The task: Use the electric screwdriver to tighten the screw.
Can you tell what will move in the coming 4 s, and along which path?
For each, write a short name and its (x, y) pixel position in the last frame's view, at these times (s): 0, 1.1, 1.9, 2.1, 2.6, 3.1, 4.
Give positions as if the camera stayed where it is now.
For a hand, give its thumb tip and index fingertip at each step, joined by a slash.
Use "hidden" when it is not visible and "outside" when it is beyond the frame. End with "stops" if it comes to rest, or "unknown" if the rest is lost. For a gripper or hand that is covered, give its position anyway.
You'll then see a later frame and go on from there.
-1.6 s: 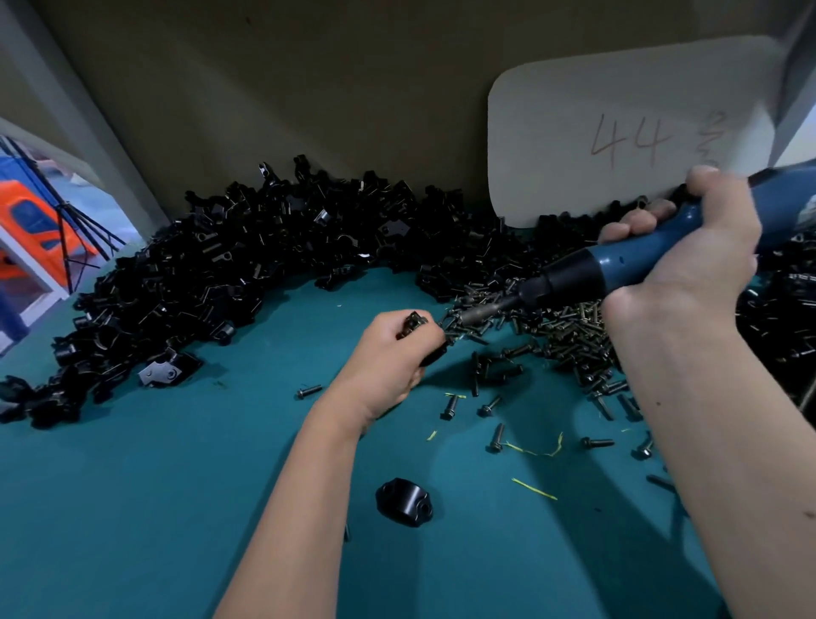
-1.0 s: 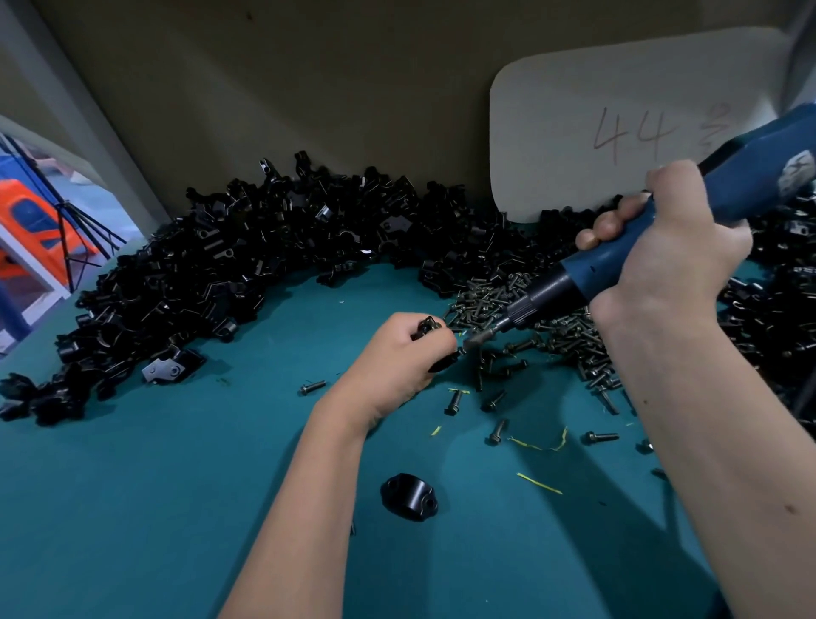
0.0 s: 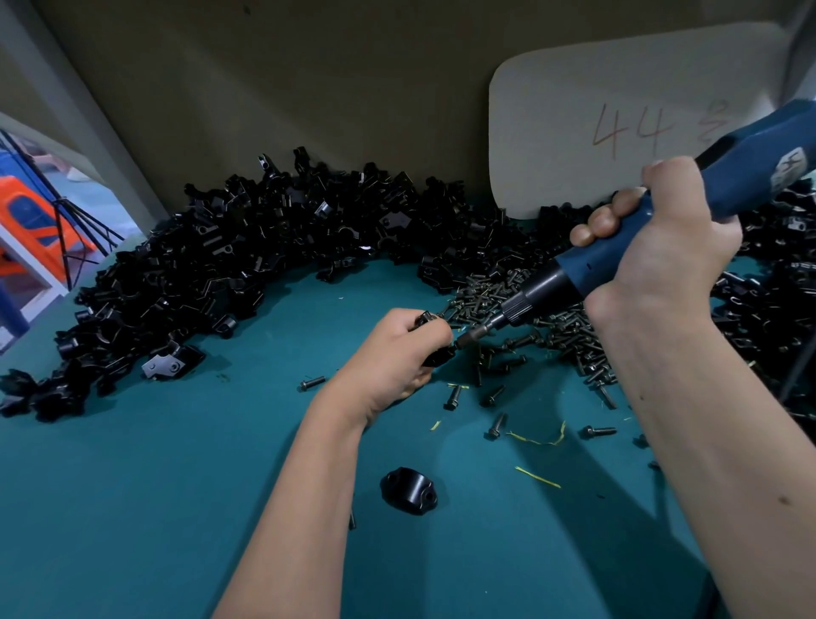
blue electric screwdriver: (641, 232) (636, 237) (634, 229) (647, 204) (631, 235) (647, 219) (645, 245)
left hand: (447, 339)/(423, 346) (449, 340)/(427, 349) (452, 337)/(430, 347) (449, 335)/(430, 350) (452, 339)/(431, 348) (437, 332)/(417, 344) (483, 345)/(441, 320)
right hand: (626, 182)/(654, 186) (615, 187)/(642, 190) (620, 174)/(643, 184) (637, 127)/(647, 172) (620, 185)/(638, 193) (672, 100)/(677, 147) (650, 179)/(659, 200)

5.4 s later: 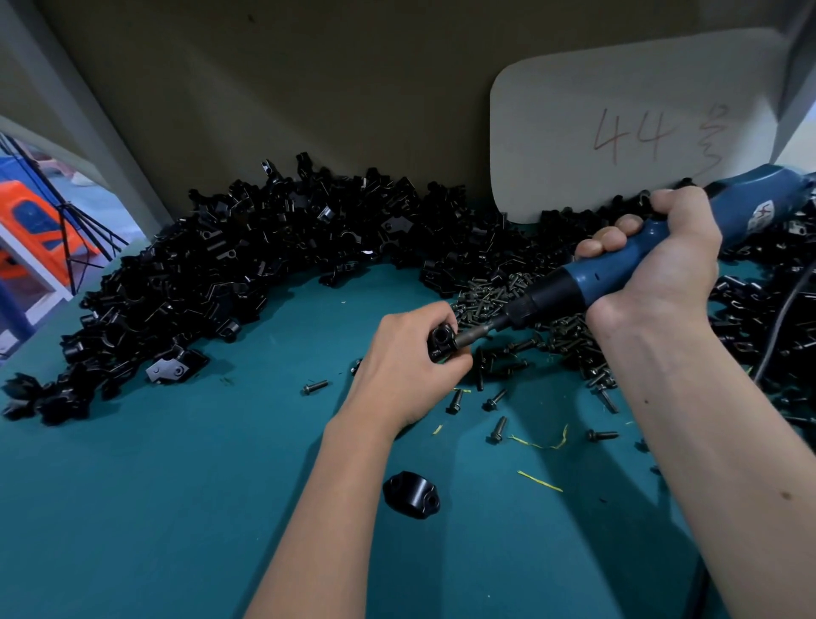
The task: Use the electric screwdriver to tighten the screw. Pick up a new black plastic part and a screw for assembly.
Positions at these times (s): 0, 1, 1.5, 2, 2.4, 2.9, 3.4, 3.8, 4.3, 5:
blue electric screwdriver: (635, 255) (635, 257) (639, 252) (638, 238) (624, 265) (546, 280) (483, 323) (475, 356) stops
black ring clamp with screws: (441, 342) (448, 345) (447, 344) (445, 343) (395, 311) (383, 324) (390, 324) (411, 330) (640, 281) hidden
left hand: (462, 352)/(454, 346) (469, 352)/(458, 352) (465, 352)/(457, 350) (459, 349)/(450, 346) (436, 292)/(414, 315) (373, 272)/(420, 300) (385, 285)/(404, 310) (399, 288)/(414, 311) (610, 249)/(610, 283) (774, 273)/(772, 293)
right hand: (632, 201)/(643, 216) (632, 197)/(644, 213) (637, 198)/(649, 214) (632, 189)/(651, 199) (659, 195)/(655, 232) (515, 232)/(535, 233) (461, 290)/(502, 304) (441, 271)/(448, 298) (632, 278)/(660, 284) outside

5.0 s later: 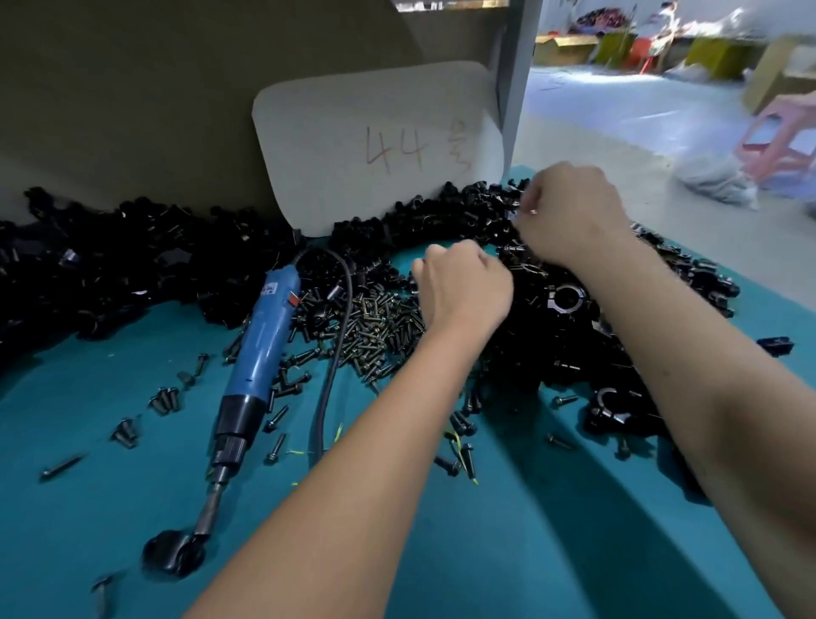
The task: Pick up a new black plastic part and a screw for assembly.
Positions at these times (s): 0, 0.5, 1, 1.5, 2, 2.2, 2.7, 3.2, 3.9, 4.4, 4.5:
black plastic clamp body: hidden hidden (205, 306) (167, 326) (206, 338) (209, 332) (201, 336) (211, 333) (185, 337) (192, 339) (204, 333)
black plastic clamp cap: hidden hidden (243, 272) (245, 292) (220, 294) (210, 297) (203, 309) (211, 303) (185, 311) (193, 310) (210, 308)
left hand: (476, 257)/(484, 271) (387, 270)/(397, 258) (207, 316)/(205, 302) (175, 337)/(145, 339) (208, 365)/(197, 321) (201, 357)/(188, 316) (205, 342)/(211, 319) (204, 324)/(219, 304) (181, 311)/(188, 309) (186, 317)/(193, 313) (195, 318)/(205, 311)
right hand: (524, 220)/(524, 218) (437, 258)/(428, 243) (204, 274)/(234, 272) (226, 262)/(224, 275) (220, 310)/(215, 286) (222, 317)/(213, 292) (206, 334)/(202, 302) (223, 318)/(220, 293) (290, 330)/(291, 324) (305, 310)/(306, 317) (274, 290)/(275, 297)

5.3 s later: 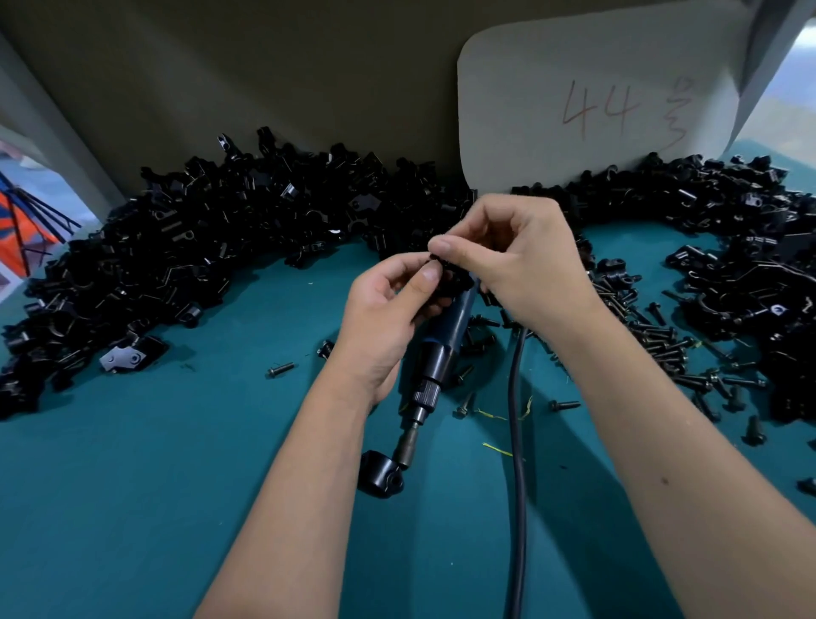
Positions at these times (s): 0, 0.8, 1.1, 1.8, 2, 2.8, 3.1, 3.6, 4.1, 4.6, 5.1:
black plastic clamp body: (445, 283) (443, 284) (448, 284) (393, 286) (393, 288) (387, 283) (388, 284) (389, 285) (392, 281) (409, 280) (408, 266)
black plastic clamp cap: (449, 268) (445, 266) (448, 263) (398, 262) (397, 262) (391, 259) (392, 259) (392, 260) (395, 260) (411, 260) (411, 243)
small dark metal screw: (436, 257) (432, 257) (441, 257) (383, 252) (382, 252) (374, 250) (377, 248) (377, 249) (382, 250) (400, 247) (393, 233)
small dark metal screw: hidden hidden hidden hidden hidden hidden hidden hidden (467, 301) (440, 254) (434, 239)
left hand: (432, 268)/(448, 260) (439, 274)/(440, 262) (446, 278)/(445, 268) (410, 272)/(403, 272) (413, 273)/(401, 272) (406, 270)/(389, 270) (405, 270)/(394, 268) (407, 271)/(393, 270) (412, 273)/(398, 273) (429, 277)/(408, 265) (422, 263)/(412, 253)
right hand: (432, 241)/(449, 250) (434, 235)/(457, 258) (441, 202)/(473, 273) (485, 328)/(494, 327) (495, 318)/(496, 321) (460, 360)/(472, 348) (472, 349)/(477, 341) (472, 339)/(475, 337) (468, 301)/(474, 312) (441, 242)/(445, 250) (439, 223)/(419, 232)

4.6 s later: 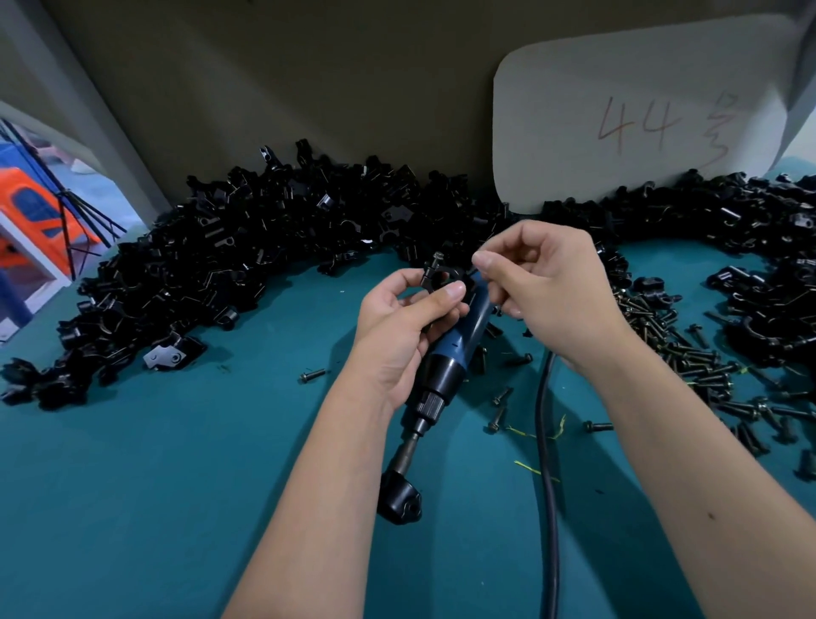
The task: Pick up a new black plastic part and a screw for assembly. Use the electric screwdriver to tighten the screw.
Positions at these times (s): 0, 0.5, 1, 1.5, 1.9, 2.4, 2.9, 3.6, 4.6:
black plastic clamp body: (444, 292) (443, 279) (440, 277) (443, 278) (447, 282) (444, 284) (448, 282) (463, 288) (430, 279)
black plastic clamp cap: (446, 273) (447, 256) (441, 254) (447, 256) (452, 259) (450, 260) (456, 261) (461, 269) (435, 264)
small dark metal screw: (436, 260) (431, 246) (423, 243) (432, 244) (439, 247) (434, 248) hidden hidden (423, 257)
small dark metal screw: (476, 268) (471, 254) (461, 248) (465, 249) (470, 256) (470, 258) (468, 262) (465, 266) (453, 268)
left hand: (465, 290)/(442, 278) (459, 277)/(448, 266) (456, 273)/(450, 261) (462, 274)/(453, 267) (467, 277)/(460, 273) (459, 275)/(459, 273) (477, 289)/(453, 276) (464, 282)/(457, 279) (430, 274)/(426, 278)
right hand: (477, 256)/(481, 264) (477, 238)/(456, 246) (464, 236)/(449, 241) (474, 239)/(461, 249) (469, 245)/(476, 260) (472, 244)/(458, 255) (467, 237)/(478, 267) (472, 265)/(469, 268) (488, 246)/(510, 267)

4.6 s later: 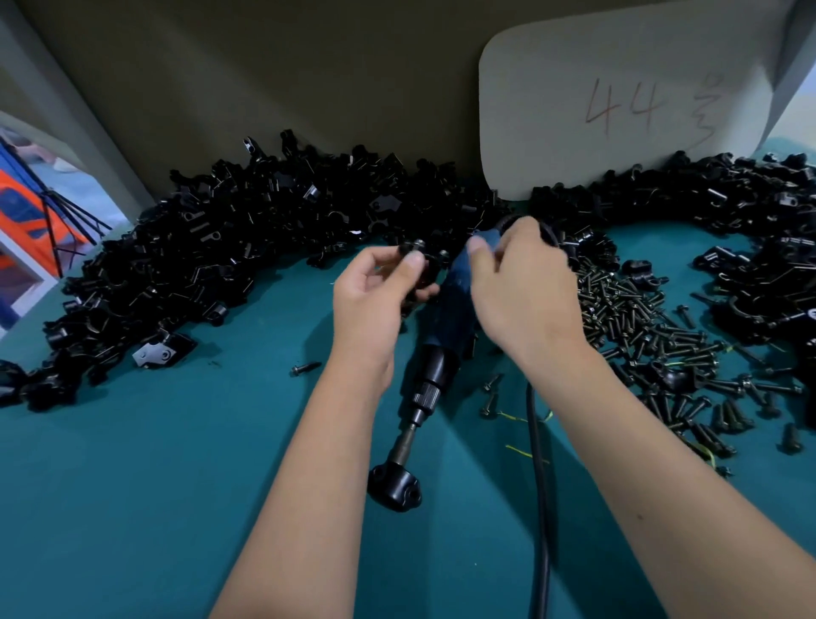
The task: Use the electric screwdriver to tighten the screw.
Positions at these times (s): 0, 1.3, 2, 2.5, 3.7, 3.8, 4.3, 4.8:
blue electric screwdriver: (449, 329) (617, 236) (625, 223) (621, 203) (609, 215) (610, 217) (609, 233) (615, 244)
black plastic clamp body: (418, 268) (434, 342) (439, 349) (433, 351) (432, 345) (430, 346) (435, 347) (426, 324)
black plastic clamp cap: (423, 253) (445, 335) (451, 344) (444, 347) (441, 341) (439, 342) (443, 344) (433, 320)
left hand: (419, 263)/(415, 266) (450, 318)/(452, 322) (455, 323)/(463, 331) (451, 329)/(458, 333) (441, 319)/(443, 328) (441, 319)/(442, 330) (442, 326)/(447, 334) (436, 310)/(443, 320)
right hand: (475, 233)/(499, 253) (628, 161)/(623, 192) (616, 172)/(628, 187) (600, 164)/(618, 177) (597, 169)/(614, 183) (595, 173)/(614, 185) (599, 186)/(615, 203) (617, 188)/(631, 208)

